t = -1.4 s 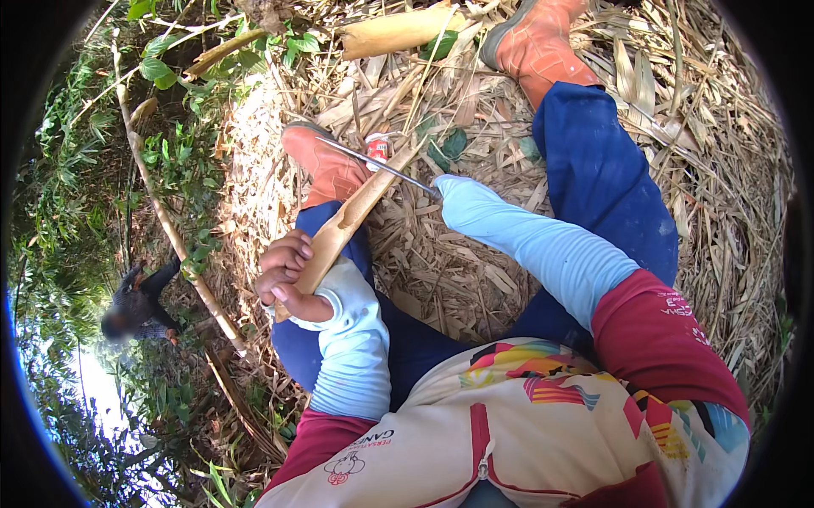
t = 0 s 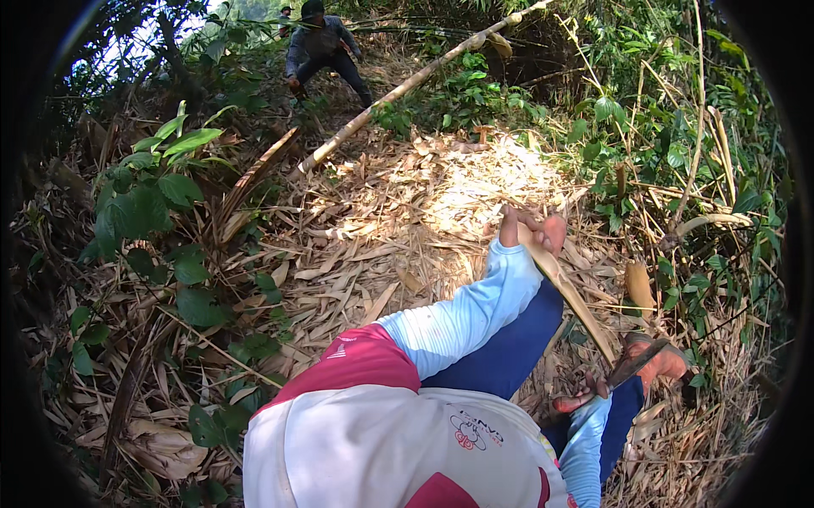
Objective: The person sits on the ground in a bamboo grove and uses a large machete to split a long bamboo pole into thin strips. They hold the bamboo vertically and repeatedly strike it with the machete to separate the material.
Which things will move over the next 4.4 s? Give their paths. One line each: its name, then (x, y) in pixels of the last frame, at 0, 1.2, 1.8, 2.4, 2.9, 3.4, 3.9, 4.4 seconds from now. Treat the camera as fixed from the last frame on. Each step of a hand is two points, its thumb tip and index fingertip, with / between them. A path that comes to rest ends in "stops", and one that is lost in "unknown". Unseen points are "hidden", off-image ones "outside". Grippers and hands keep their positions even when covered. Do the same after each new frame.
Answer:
split bamboo strip: (568, 293) (515, 321) (567, 345) (563, 359) (558, 354) (550, 347) (486, 228) (507, 243)
machete: (628, 368) (650, 369) (687, 382) (699, 393) (697, 386) (686, 378) (634, 408) (621, 395)
left hand: (501, 206)/(528, 227) (412, 264)/(430, 271) (466, 330)/(475, 304) (479, 329)/(485, 319) (472, 333)/(476, 318) (463, 338)/(472, 315) (454, 235)/(505, 251) (458, 245)/(528, 256)
right hand: (601, 376)/(601, 378) (615, 367)/(619, 370) (638, 375)/(646, 376) (636, 394)/(653, 388) (636, 389)/(650, 385) (637, 381)/(651, 373) (591, 413)/(602, 409) (563, 420)/(577, 415)

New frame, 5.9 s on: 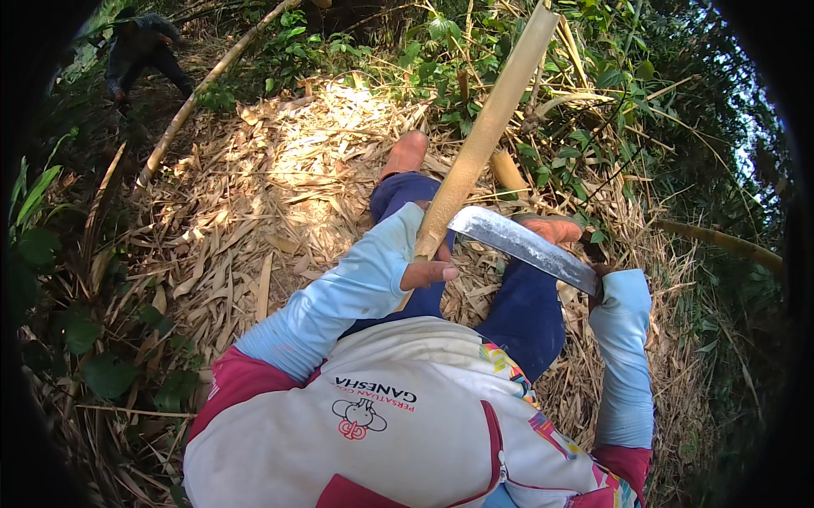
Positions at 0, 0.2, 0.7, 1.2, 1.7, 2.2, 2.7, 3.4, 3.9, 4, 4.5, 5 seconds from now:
split bamboo strip: (473, 159) (494, 157) (471, 159) (438, 128) (425, 128) (415, 136) (411, 184) (480, 198) (514, 210) (512, 210) (535, 218) (546, 222)
machete: (537, 251) (588, 238) (574, 268) (543, 264) (528, 264) (522, 270) (508, 265) (449, 231) (425, 273) (425, 272) (450, 257) (487, 216)
left hand: (460, 273)/(454, 228) (460, 267)/(455, 233) (465, 210)/(460, 193) (450, 128)/(453, 107) (386, 79)/(454, 84) (392, 92)/(444, 87) (389, 191)/(431, 199) (452, 214)/(465, 238) (475, 218)/(492, 250) (469, 217)/(487, 247) (487, 254)/(501, 266) (498, 266)/(497, 270)
right hand: (599, 290)/(598, 270) (607, 289)/(616, 278) (568, 321)/(578, 314) (543, 318)/(556, 310) (531, 322)/(545, 313) (523, 325)/(536, 315) (508, 319)/(520, 309) (488, 282)/(499, 269) (508, 287)/(507, 268) (508, 288)/(507, 269) (533, 273)/(534, 258) (553, 269)/(555, 253)

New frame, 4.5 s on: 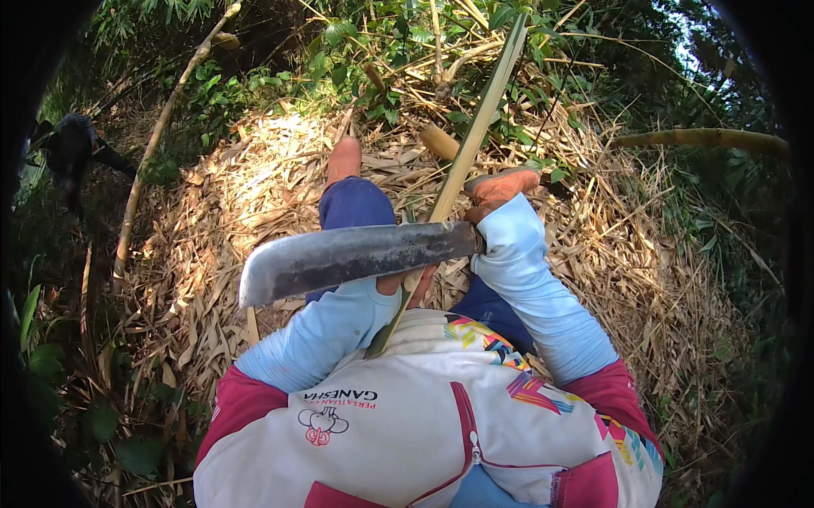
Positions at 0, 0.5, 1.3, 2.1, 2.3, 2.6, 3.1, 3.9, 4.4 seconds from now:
split bamboo strip: (454, 182) (463, 182) (480, 170) (488, 188) (486, 200) (489, 209) (493, 219) (475, 195) (435, 180)
machete: (384, 249) (406, 197) (427, 189) (493, 125) (472, 167) (475, 178) (581, 88) (583, 139) (428, 196)
left hand: (415, 234)/(440, 240) (424, 242)/(434, 245) (440, 255)/(441, 218) (432, 273)/(432, 236) (433, 280)/(434, 241) (433, 280)/(436, 249) (436, 293)/(437, 255) (422, 299)/(443, 246) (390, 262)/(413, 243)
right hand: (473, 236)/(468, 220) (494, 224)/(488, 208) (514, 207)/(508, 191) (535, 187)/(540, 173) (548, 186)/(547, 171) (548, 191)/(547, 177) (592, 165)/(597, 159) (556, 192)/(566, 196) (498, 234)/(501, 230)

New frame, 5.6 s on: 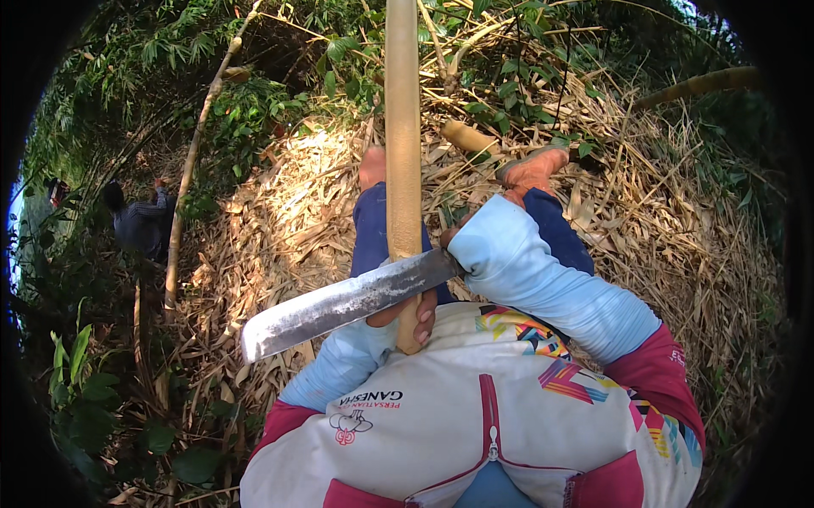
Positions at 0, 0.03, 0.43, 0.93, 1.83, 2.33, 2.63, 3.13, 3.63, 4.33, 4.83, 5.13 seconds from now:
split bamboo strip: (403, 165) (403, 166) (407, 167) (427, 166) (462, 165) (479, 169) (480, 164) (473, 159) (382, 121) (356, 154) (322, 156) (324, 157)
machete: (375, 290) (375, 293) (375, 261) (393, 222) (430, 199) (487, 57) (509, 37) (543, 14) (491, 178) (490, 156) (461, 192) (463, 203)
left hand: (411, 287)/(424, 305) (410, 287)/(424, 304) (418, 292)/(432, 279) (429, 301)/(441, 285) (443, 302)/(454, 289) (447, 303)/(457, 293) (448, 300)/(456, 291) (437, 294)/(452, 288) (404, 244)/(416, 216) (389, 223)/(385, 204) (357, 218)/(356, 203) (326, 247)/(359, 209)
right hand: (463, 260)/(461, 252) (465, 260)/(462, 252) (478, 239)/(472, 231) (493, 212)/(490, 207) (537, 178)/(531, 167) (570, 124)/(568, 111) (582, 111)/(580, 98) (573, 85)/(579, 76) (521, 173)/(528, 165) (509, 216)/(511, 198) (518, 216)/(516, 193) (542, 217)/(528, 190)

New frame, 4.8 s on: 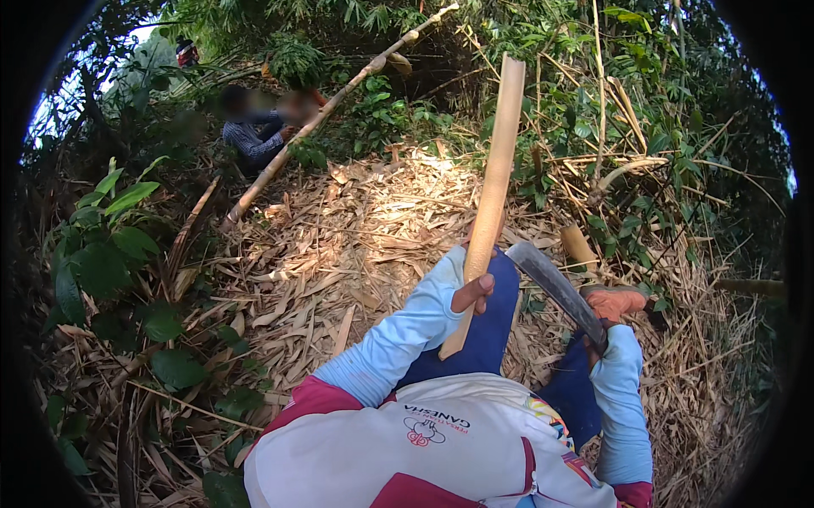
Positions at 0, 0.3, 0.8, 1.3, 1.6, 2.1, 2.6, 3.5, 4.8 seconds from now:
split bamboo strip: (491, 206) (500, 211) (513, 225) (518, 226) (536, 230) (547, 247) (543, 262) (535, 286) (547, 302)
machete: (566, 296) (563, 306) (553, 319) (555, 323) (560, 325) (567, 334) (575, 331) (590, 330) (663, 293)
left hand: (495, 276)/(491, 259) (470, 288)/(494, 266) (443, 300)/(503, 293) (446, 306)/(503, 295) (474, 322)/(502, 288) (499, 335)/(508, 290) (503, 342)/(509, 297) (498, 353)/(499, 319) (493, 365)/(498, 339)
right hand: (596, 339)/(605, 321) (612, 350)/(615, 324) (612, 358)/(613, 344) (614, 363)/(615, 346) (621, 364)/(620, 348) (631, 366)/(629, 354) (644, 356)/(645, 350) (653, 358)/(652, 353) (705, 343)/(705, 336)

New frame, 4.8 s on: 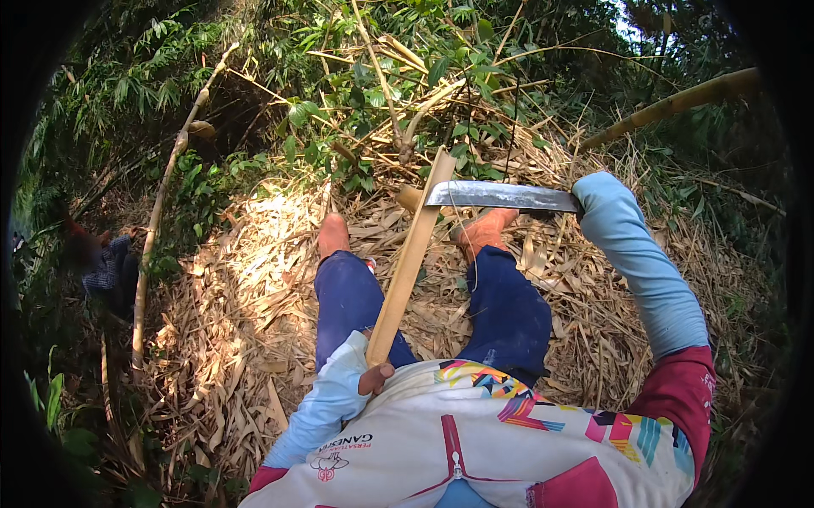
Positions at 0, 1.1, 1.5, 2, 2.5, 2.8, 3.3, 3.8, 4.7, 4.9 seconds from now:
split bamboo strip: (403, 279) (345, 270) (288, 282) (226, 287) (235, 283) (215, 288) (205, 289) (207, 289) (200, 280) (192, 251)
machete: (516, 197) (492, 240) (482, 244) (473, 257) (467, 257) (463, 256) (457, 263) (453, 270) (446, 281) (444, 282)
left hand: (391, 365)/(384, 338) (348, 345)/(349, 310) (289, 302)/(296, 250) (158, 228)/(204, 188) (190, 212)/(209, 196) (176, 223)/(183, 203) (164, 236)/(168, 212) (146, 242)/(176, 205) (107, 223)/(137, 183) (91, 219)/(117, 175)
right hand: (590, 210)/(586, 204) (507, 303)/(512, 290) (495, 308)/(500, 297) (496, 321)/(500, 310) (488, 322)/(492, 311) (490, 322)/(494, 312) (483, 322)/(488, 311) (480, 327)/(483, 317) (475, 338)/(480, 325) (477, 340)/(480, 327)

